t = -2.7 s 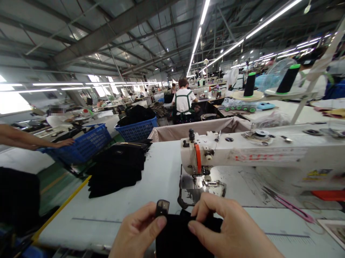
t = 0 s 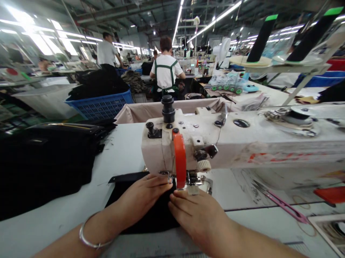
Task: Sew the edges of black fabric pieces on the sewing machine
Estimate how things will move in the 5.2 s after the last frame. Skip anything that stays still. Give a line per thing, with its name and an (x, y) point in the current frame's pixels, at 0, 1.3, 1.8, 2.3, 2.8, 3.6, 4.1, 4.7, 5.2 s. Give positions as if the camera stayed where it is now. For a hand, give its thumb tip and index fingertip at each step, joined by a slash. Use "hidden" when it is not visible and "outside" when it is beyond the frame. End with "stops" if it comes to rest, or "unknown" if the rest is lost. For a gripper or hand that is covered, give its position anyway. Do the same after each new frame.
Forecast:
black fabric panel with zipper strip: (147, 206) (142, 198) (139, 198) (137, 198) (142, 186) stops
left hand: (156, 190)/(174, 187) (167, 217)/(175, 192) (152, 195)/(162, 189) (170, 211)/(181, 203) (159, 210)/(166, 207) (168, 214)/(177, 210) (168, 209)/(178, 208) stops
right hand: (176, 216)/(168, 206) (204, 191)/(196, 190) (179, 232)/(176, 222) (178, 223)/(181, 230) (177, 219)/(174, 221) (189, 223)/(185, 226) (188, 220)/(183, 219) (190, 219)/(180, 217) (188, 219)/(178, 216)

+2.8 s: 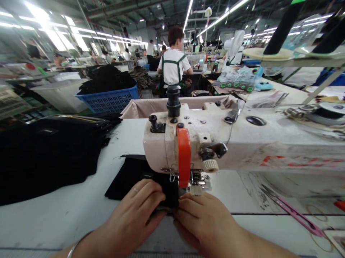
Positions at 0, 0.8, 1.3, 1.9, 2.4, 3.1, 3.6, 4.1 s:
black fabric panel with zipper strip: (143, 181) (143, 181) (143, 181) (143, 182) (144, 181) (144, 174) (143, 162) (141, 162)
left hand: (159, 206)/(167, 204) (168, 211)/(178, 208) (169, 206)/(179, 206) (172, 207)/(179, 208) (171, 205)/(178, 206) (169, 199)/(177, 198) (171, 179)/(176, 182) (169, 178)/(172, 181)
right hand: (178, 217)/(174, 219) (190, 223)/(185, 225) (188, 219)/(183, 217) (191, 218)/(180, 215) (189, 219)/(179, 214) (185, 215)/(175, 202) (183, 202)/(177, 190) (182, 202)/(177, 190)

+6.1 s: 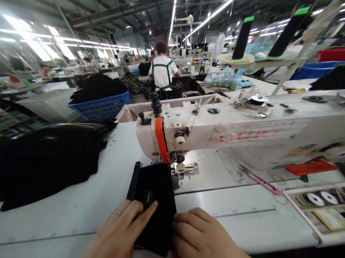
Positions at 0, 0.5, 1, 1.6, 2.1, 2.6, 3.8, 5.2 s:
black fabric panel with zipper strip: (152, 204) (151, 200) (151, 203) (152, 202) (151, 199) (151, 191) (150, 185) (143, 150)
left hand: (126, 235)/(154, 206) (137, 227)/(161, 205) (164, 246)/(171, 236) (160, 240)/(171, 239) (166, 241)/(174, 240) (161, 224)/(171, 229) (162, 221)/(171, 221) (162, 168)/(170, 169)
right hand: (174, 241)/(175, 240) (176, 235)/(174, 238) (182, 250)/(176, 255) (185, 251)/(178, 249) (184, 244)/(181, 249) (179, 235)/(176, 234) (180, 225)/(174, 226) (176, 190)/(170, 190)

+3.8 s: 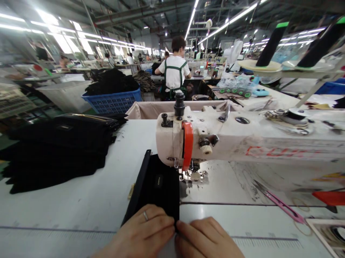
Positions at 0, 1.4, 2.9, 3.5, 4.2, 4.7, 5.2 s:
black fabric panel with zipper strip: (157, 189) (152, 151) (149, 209) (147, 196) (146, 175) (149, 159) (148, 166)
left hand: (168, 232)/(177, 233) (169, 172)/(177, 173) (162, 186)/(179, 181) (175, 220)/(183, 205) (173, 190)/(180, 180) (167, 182)/(172, 180) (175, 184)/(178, 185)
right hand: (187, 240)/(179, 239) (184, 198)/(177, 197) (189, 203)/(180, 200) (192, 197)/(180, 195) (193, 194)/(181, 190) (192, 181)/(193, 187) (184, 189)/(179, 189)

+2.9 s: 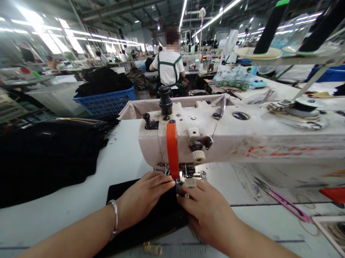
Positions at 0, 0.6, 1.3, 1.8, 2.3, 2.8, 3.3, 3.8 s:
black fabric panel with zipper strip: (144, 216) (142, 204) (140, 180) (143, 162) (142, 170) (144, 165) stops
left hand: (159, 190)/(176, 184) (173, 228)/(180, 210) (171, 194)/(177, 183) (163, 186)/(169, 183) (171, 188)/(175, 189) (170, 179)/(175, 182) stops
right hand: (188, 207)/(178, 204) (191, 201)/(177, 200) (191, 197)/(179, 193) (190, 184)/(191, 189) (181, 193)/(176, 193) (184, 184)/(177, 184) (184, 181)/(178, 181) (183, 181)/(175, 181)

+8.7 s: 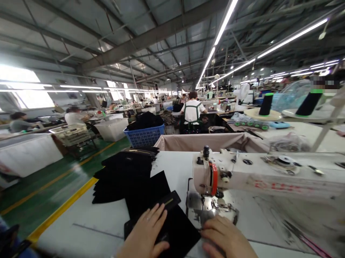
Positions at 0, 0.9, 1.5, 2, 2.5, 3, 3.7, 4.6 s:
black fabric panel with zipper strip: (161, 224) outside outside outside outside outside (185, 217) (183, 214)
left hand: (168, 247)/(172, 216) (184, 252)/(184, 241) unknown
right hand: (207, 243)/(200, 238) outside outside outside outside outside (211, 225)/(208, 225) (210, 227)/(210, 236)

